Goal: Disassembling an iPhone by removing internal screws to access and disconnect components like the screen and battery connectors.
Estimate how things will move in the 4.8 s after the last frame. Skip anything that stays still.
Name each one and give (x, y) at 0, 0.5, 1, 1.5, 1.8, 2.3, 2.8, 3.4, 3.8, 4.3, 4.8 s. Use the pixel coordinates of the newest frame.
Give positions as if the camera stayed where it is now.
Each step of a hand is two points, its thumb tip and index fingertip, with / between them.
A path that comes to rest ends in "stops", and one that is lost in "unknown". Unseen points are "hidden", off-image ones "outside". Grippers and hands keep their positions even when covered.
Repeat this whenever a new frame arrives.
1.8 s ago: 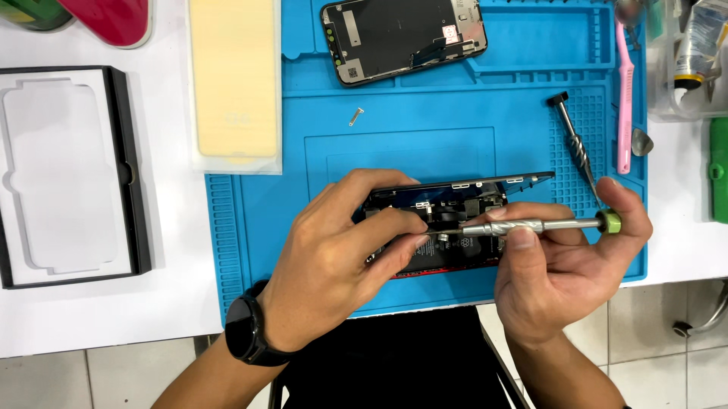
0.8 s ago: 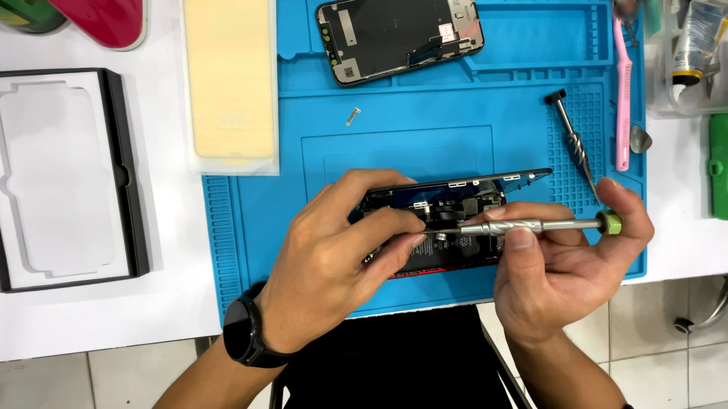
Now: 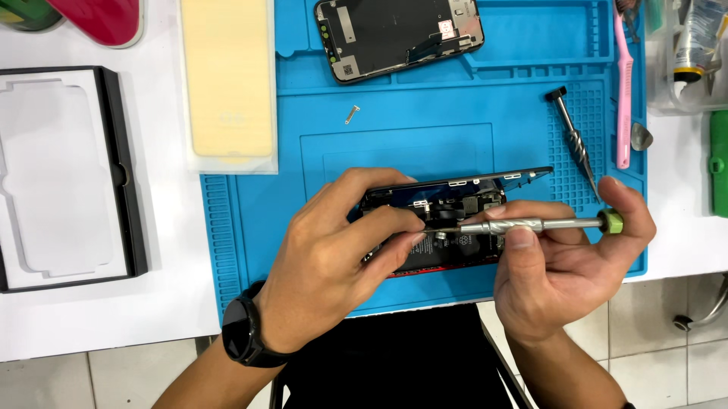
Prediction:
green-capped silver screwdriver: (528, 225) (528, 225) (526, 225) (525, 225) (544, 218) (504, 198) (493, 192) (466, 206) (430, 215) stops
opened red iPhone with hinged screen: (436, 223) (436, 222) (436, 222) (436, 222) (437, 224) (419, 233) (416, 231) (419, 231) (421, 235) stops
left hand: (414, 230)/(413, 225) (414, 231)/(413, 227) (414, 229)/(413, 226) (417, 233)/(417, 218) (385, 212)/(398, 157) (379, 203)/(396, 175) (378, 200)/(394, 171) stops
right hand: (520, 222)/(602, 191) (518, 223)/(601, 192) (517, 222)/(599, 191) (515, 222)/(597, 191) (527, 217)/(637, 182) (463, 206)/(549, 177) (448, 202)/(529, 172) (443, 222)/(497, 188) (429, 225)/(431, 210) (430, 228)/(437, 206) (436, 222)/(443, 208)

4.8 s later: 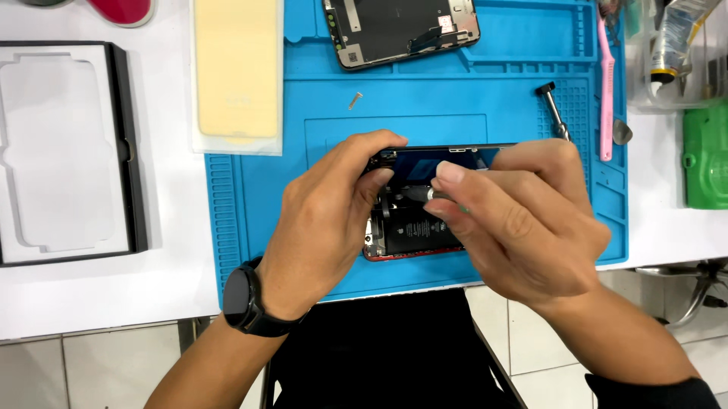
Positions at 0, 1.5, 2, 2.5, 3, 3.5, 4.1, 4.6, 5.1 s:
green-capped silver screwdriver: (433, 195) (514, 195) stops
opened red iPhone with hinged screen: (428, 208) (455, 207) (445, 214) (440, 212) (437, 212) (437, 214) (436, 212) (434, 209) (415, 211)
left hand: (384, 169)/(398, 142) (417, 205)/(411, 191) (416, 233)/(405, 212) (408, 236)/(393, 213) (408, 237)/(392, 212) (407, 238)/(391, 211) (419, 199)/(404, 192) (405, 177)/(404, 173) (399, 176)/(398, 173)
right hand: (441, 190)/(450, 172) (675, 134)/(678, 130) (451, 133)/(456, 127) (345, 101)/(364, 103) (378, 82)/(383, 95) (373, 106)/(375, 108) (617, 161)/(627, 160) (466, 228)/(450, 220) (443, 210)/(437, 202)

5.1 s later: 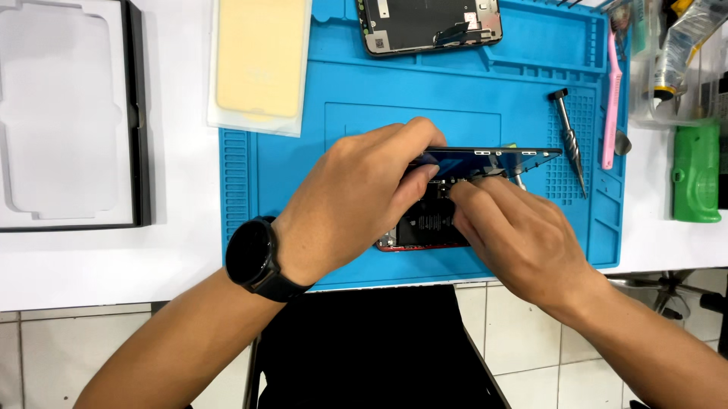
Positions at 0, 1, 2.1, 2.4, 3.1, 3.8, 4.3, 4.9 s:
black-capped screwdriver: (570, 140) (570, 140) (570, 140) (570, 140) (570, 140) (555, 222) (541, 216) (538, 217)
small metal bracket: hidden (462, 194) hidden hidden (487, 179) hidden hidden hidden
opened red iPhone with hinged screen: (444, 201) (451, 199) (465, 190) (463, 190) (483, 189) (472, 194) stops
left hand: (430, 166)/(430, 163) (434, 167)/(433, 161) (444, 164)/(446, 149) (443, 162)/(446, 154) (443, 160)/(471, 138) (447, 190)/(449, 195) (452, 194)/(451, 194) (450, 196)/(451, 193)
right hand: (463, 204)/(457, 196) (472, 224)/(460, 205) (461, 209)/(463, 192) (460, 200)/(455, 188) (588, 153)/(612, 156) (512, 211)/(510, 214) (495, 203)/(494, 198) (492, 207)/(492, 199)

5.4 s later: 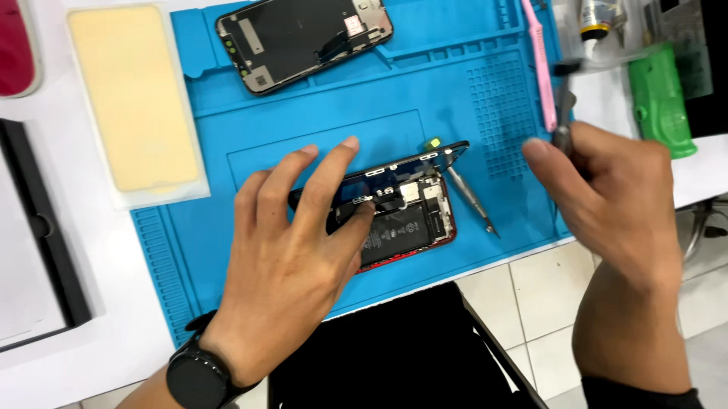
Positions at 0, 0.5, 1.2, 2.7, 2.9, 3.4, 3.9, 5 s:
green-capped silver screwdriver: (465, 189) (465, 189) (554, 156) (516, 179) (491, 199) (470, 199) stops
black-capped screwdriver: (563, 131) (505, 120) stops
left hand: (355, 227)/(359, 219) (361, 228)/(359, 222) (360, 224)/(356, 216) (364, 215)/(358, 221) (374, 222)/(360, 222) (375, 215)/(359, 222) (366, 205)/(354, 226) (371, 207)/(355, 227)
right hand: (528, 145)/(554, 192) (472, 193)/(487, 163) (534, 166)/(588, 115) (498, 182)/(569, 130) (475, 202)/(549, 150) (454, 206)/(526, 150) stops

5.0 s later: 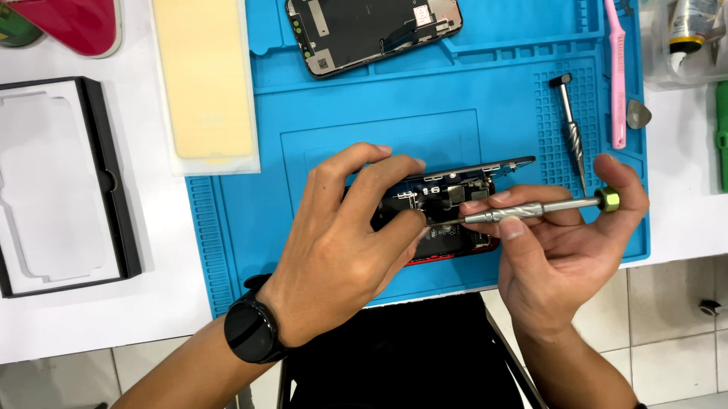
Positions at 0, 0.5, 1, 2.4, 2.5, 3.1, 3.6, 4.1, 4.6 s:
green-capped silver screwdriver: (528, 210) (528, 211) (527, 211) (507, 214) (507, 214) (473, 224) (472, 222) (466, 224) (549, 225)
left hand: (423, 208)/(405, 226) (424, 210)/(404, 228) (424, 209)/(403, 229) (401, 210)/(386, 232) (403, 210)/(386, 233) (403, 209)/(388, 229) (394, 215)/(389, 231) (400, 213)/(395, 220) (403, 212)/(389, 222)
right hand: (508, 217)/(598, 168) (508, 217)/(596, 168) (506, 219)/(594, 169) (471, 211)/(565, 201) (471, 210)/(562, 203) (483, 234)/(518, 208) (471, 225)/(496, 197) (485, 211)/(488, 201) (542, 220)/(558, 218)

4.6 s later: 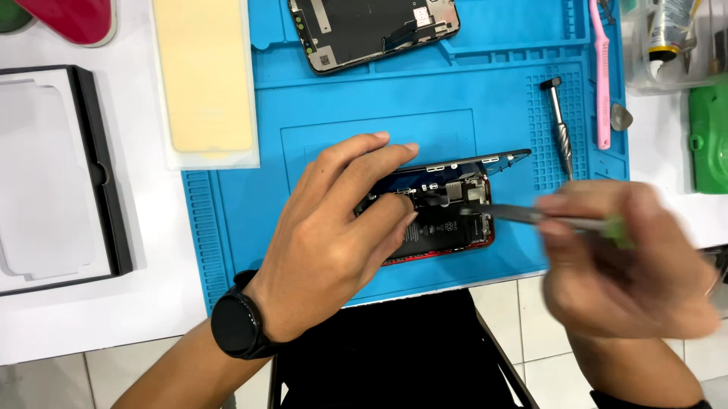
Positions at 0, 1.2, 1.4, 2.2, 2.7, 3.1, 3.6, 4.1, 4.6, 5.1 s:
green-capped silver screwdriver: (546, 218) (499, 236) (499, 237) (540, 231) (532, 212) (519, 207) (517, 205) (516, 205) (517, 206) (519, 201)
left hand: (409, 205)/(395, 214) (399, 192)/(393, 196) (400, 194)/(394, 197) (404, 199)/(396, 200) (405, 201)/(395, 202) (404, 200)/(397, 201) (404, 200)/(397, 201) (405, 201)/(401, 199) (409, 204)/(405, 195) (380, 187)/(384, 155)
right hand: (540, 212)/(554, 211) (455, 215)/(447, 203) (457, 216)/(447, 203) (502, 222)/(502, 209) (499, 203)/(639, 180) (480, 205)/(603, 173) (480, 204)/(595, 174) (480, 202)/(594, 175) (479, 205)/(596, 175) (483, 193)/(603, 171)

